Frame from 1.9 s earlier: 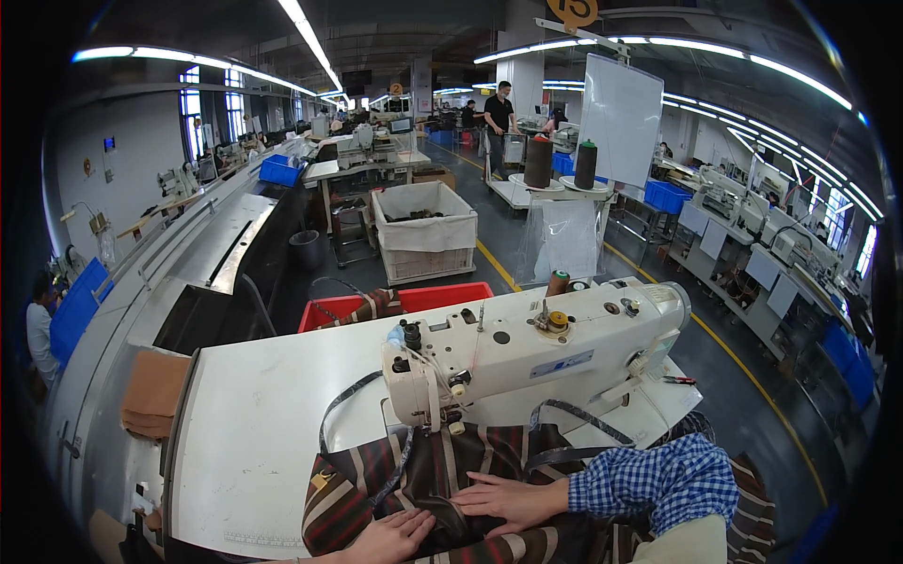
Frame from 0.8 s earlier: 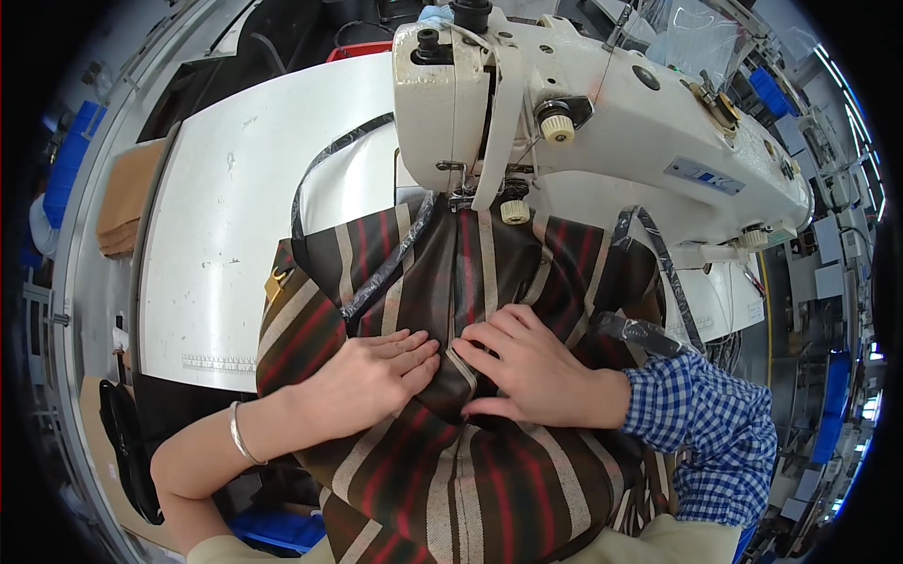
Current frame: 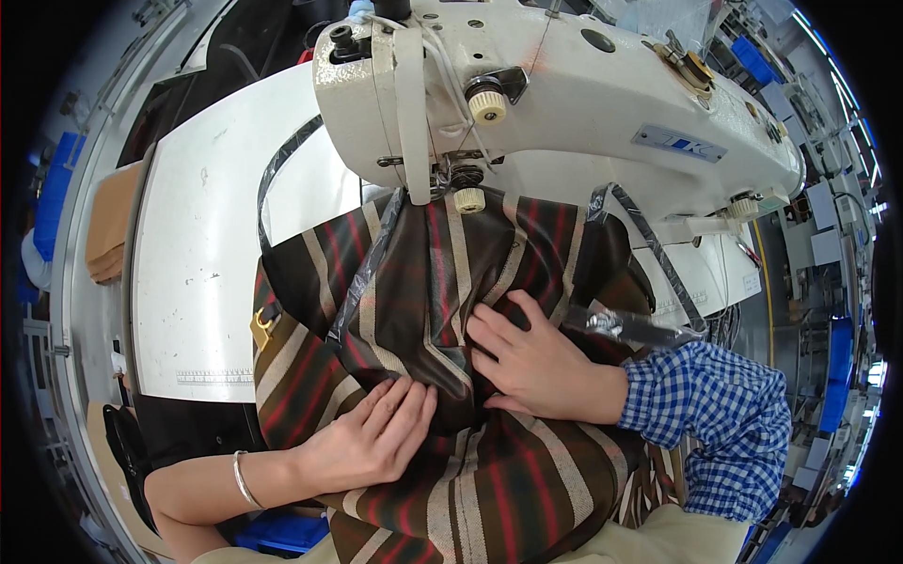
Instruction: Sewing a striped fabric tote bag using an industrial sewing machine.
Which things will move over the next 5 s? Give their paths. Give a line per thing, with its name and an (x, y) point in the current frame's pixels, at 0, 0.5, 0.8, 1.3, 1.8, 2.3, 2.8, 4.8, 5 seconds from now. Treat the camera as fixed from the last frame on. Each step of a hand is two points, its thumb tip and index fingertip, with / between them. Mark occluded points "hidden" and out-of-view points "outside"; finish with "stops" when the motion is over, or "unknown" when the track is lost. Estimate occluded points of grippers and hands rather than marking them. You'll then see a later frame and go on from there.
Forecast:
brown striped fabric tote bag: (454, 395) (466, 398) (468, 380) (433, 378) (428, 341) (448, 342) (436, 352) (430, 390) (434, 384)
left hand: (402, 431)/(424, 400) (400, 428)/(421, 365) (375, 408)/(381, 394) (338, 411)/(325, 372) (337, 382)/(365, 366) (334, 447)/(392, 425) unknown
right hand: (494, 401)/(480, 351) (502, 384)/(502, 375) (525, 376)/(534, 355) (475, 397)/(430, 357) (481, 376)/(438, 336) (481, 366)/(441, 348) (489, 382)/(440, 346) (491, 425)/(452, 376) (486, 417)/(456, 337)

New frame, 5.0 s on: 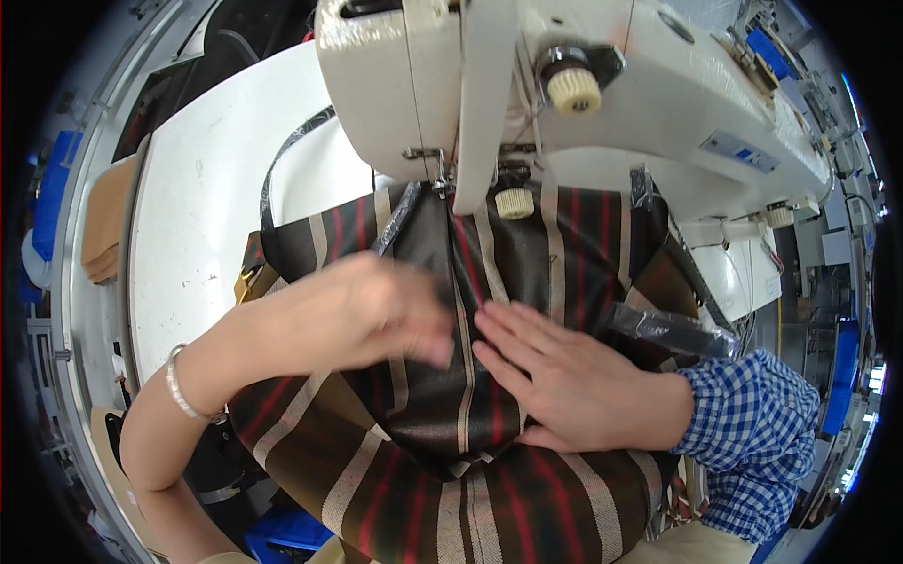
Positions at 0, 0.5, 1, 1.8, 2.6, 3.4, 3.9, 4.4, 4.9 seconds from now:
brown striped fabric tote bag: (463, 395) (468, 387) (458, 390) (454, 394) (459, 383) (458, 376) (461, 358) (456, 347) (453, 334)
left hand: (433, 362)/(446, 330) (438, 315)/(464, 298) (448, 316)/(456, 310) (436, 276)/(444, 273) (435, 347)/(468, 286) (441, 343)/(457, 270) (437, 320)/(456, 245) (427, 294)/(453, 231) (420, 280)/(434, 228)
right hand: (517, 429)/(488, 344) (528, 420)/(499, 336) (505, 431)/(480, 390) (485, 352)/(477, 322) (515, 403)/(480, 334) (515, 385)/(481, 326) (515, 362)/(480, 301) (507, 335)/(468, 275) (503, 303)/(489, 269)

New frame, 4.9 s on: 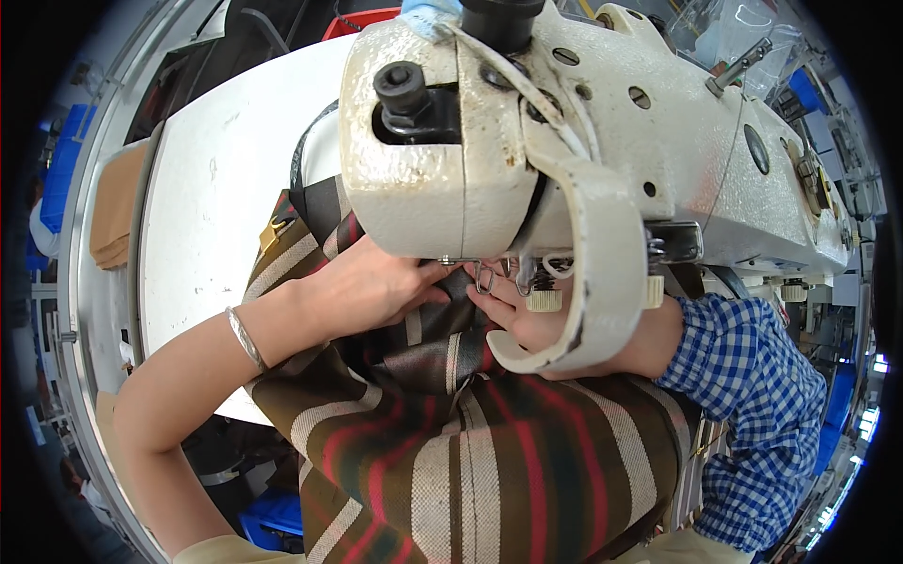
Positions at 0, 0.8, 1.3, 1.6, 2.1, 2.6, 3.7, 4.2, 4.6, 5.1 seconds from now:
brown striped fabric tote bag: (463, 369) (462, 427) (466, 399) (472, 410) (511, 414) (532, 404) (468, 420) (472, 408) (461, 417) (467, 416)
left hand: (435, 315)/(453, 263) (409, 443)/(432, 400) (408, 390)/(428, 340) (422, 405)/(430, 388) (460, 408)/(441, 395) (476, 419)/(495, 394) (383, 470)/(414, 439) (466, 343)/(475, 334) (449, 321)/(475, 327) (455, 318)/(466, 320)
right hand: (513, 343)/(503, 309) (503, 436)/(498, 403) (497, 415)/(489, 376) (503, 423)/(498, 375) (557, 423)/(552, 378) (585, 375)/(576, 369) (517, 432)/(502, 392) (529, 436)/(532, 427) (477, 392)/(486, 387) (497, 396)/(496, 380)

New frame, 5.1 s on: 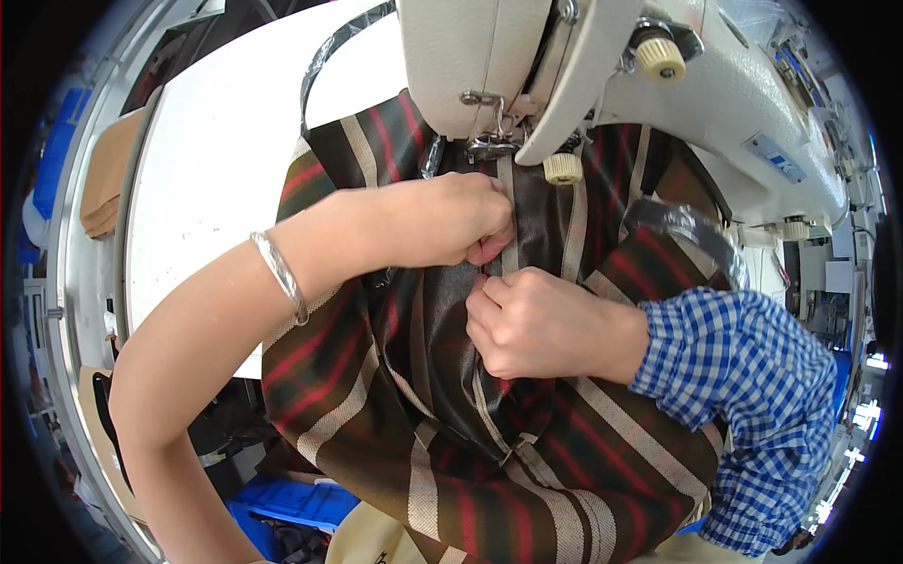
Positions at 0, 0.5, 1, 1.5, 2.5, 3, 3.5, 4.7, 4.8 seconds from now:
brown striped fabric tote bag: (473, 360) (476, 345) (473, 340) (476, 335) (483, 306) (498, 314) (498, 331) (489, 336) (477, 343)
left hand: (457, 251)/(469, 252) (445, 319)/(480, 260) (451, 324)/(476, 258) (450, 308)/(475, 241) (451, 251)/(470, 192) (474, 336)/(446, 269) (434, 362)/(447, 328) (455, 259)/(467, 260) (447, 258)/(463, 260)
right hand: (505, 335)/(504, 316) (501, 394)/(490, 312) (525, 355)/(494, 306) (526, 331)/(497, 286) (515, 258)/(501, 237) (536, 313)/(533, 279) (518, 342)/(503, 286) (530, 373)/(531, 348) (524, 374)/(532, 360)

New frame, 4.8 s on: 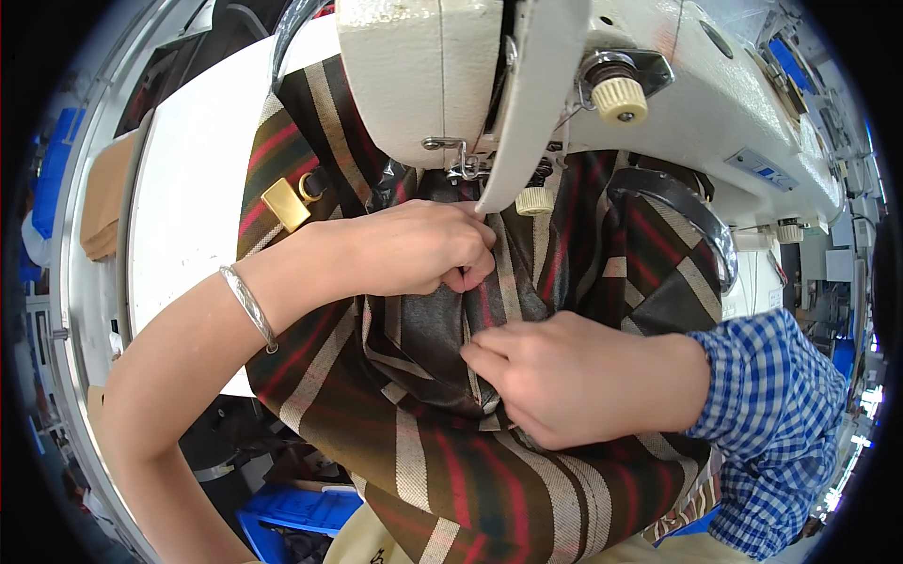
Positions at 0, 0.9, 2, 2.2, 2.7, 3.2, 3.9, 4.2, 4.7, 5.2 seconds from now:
brown striped fabric tote bag: (466, 360) (468, 365) (456, 358) (459, 350) (460, 336) (462, 315) (491, 325) (503, 327) (504, 329) (503, 321)
left hand: (435, 277)/(450, 278) (456, 265)/(461, 263) (427, 328)/(456, 267) (425, 311)/(453, 251) (412, 285)/(447, 224) (414, 256)/(448, 206) (430, 397)/(436, 304) (427, 409)/(456, 379) (456, 371)/(478, 327) (413, 334)/(449, 304)
right hand: (512, 389)/(520, 375) (488, 349)/(487, 320) (487, 420)/(477, 320) (486, 398)/(477, 301) (489, 376)/(478, 280) (487, 342)/(476, 256) (535, 339)/(565, 270) (557, 354)/(542, 331) (526, 350)/(531, 324) (556, 316)/(556, 314)

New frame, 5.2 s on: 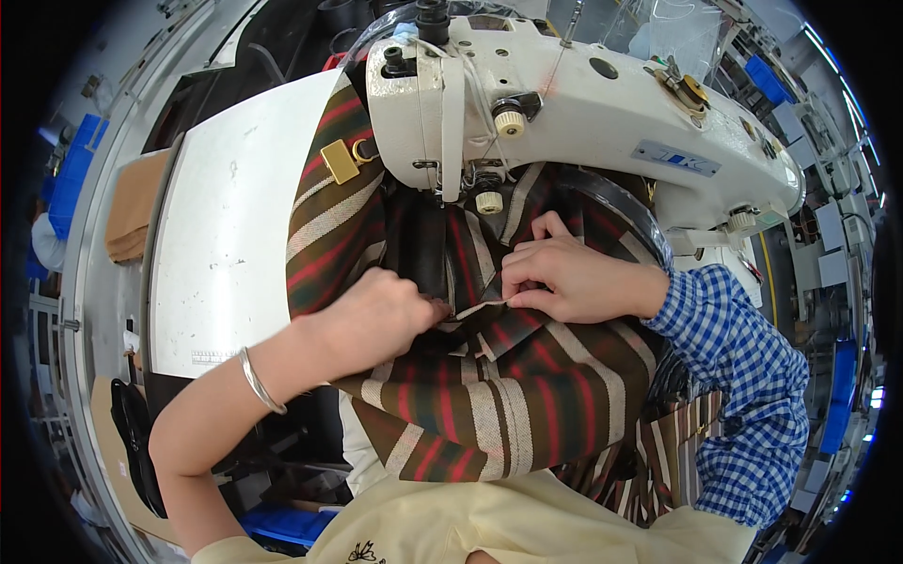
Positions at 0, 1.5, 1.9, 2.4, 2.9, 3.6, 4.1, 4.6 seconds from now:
brown striped fabric tote bag: (477, 317) (464, 336) (463, 341) (452, 343) (448, 339) (442, 351) (444, 349) (448, 340)
left hand: (402, 330)/(433, 307) (424, 329)/(448, 296) (416, 358)/(425, 346) (402, 339)/(414, 320) (421, 271)/(439, 274) (440, 262)/(454, 260) (440, 258)/(459, 261) (426, 313)/(447, 265)
right hand: (520, 310)/(520, 309) (496, 328)/(506, 326) (504, 351)/(507, 348) (493, 355)/(484, 336) (486, 373)/(492, 369) (454, 312)/(457, 291) (472, 316)/(465, 291) (450, 378)/(460, 299)

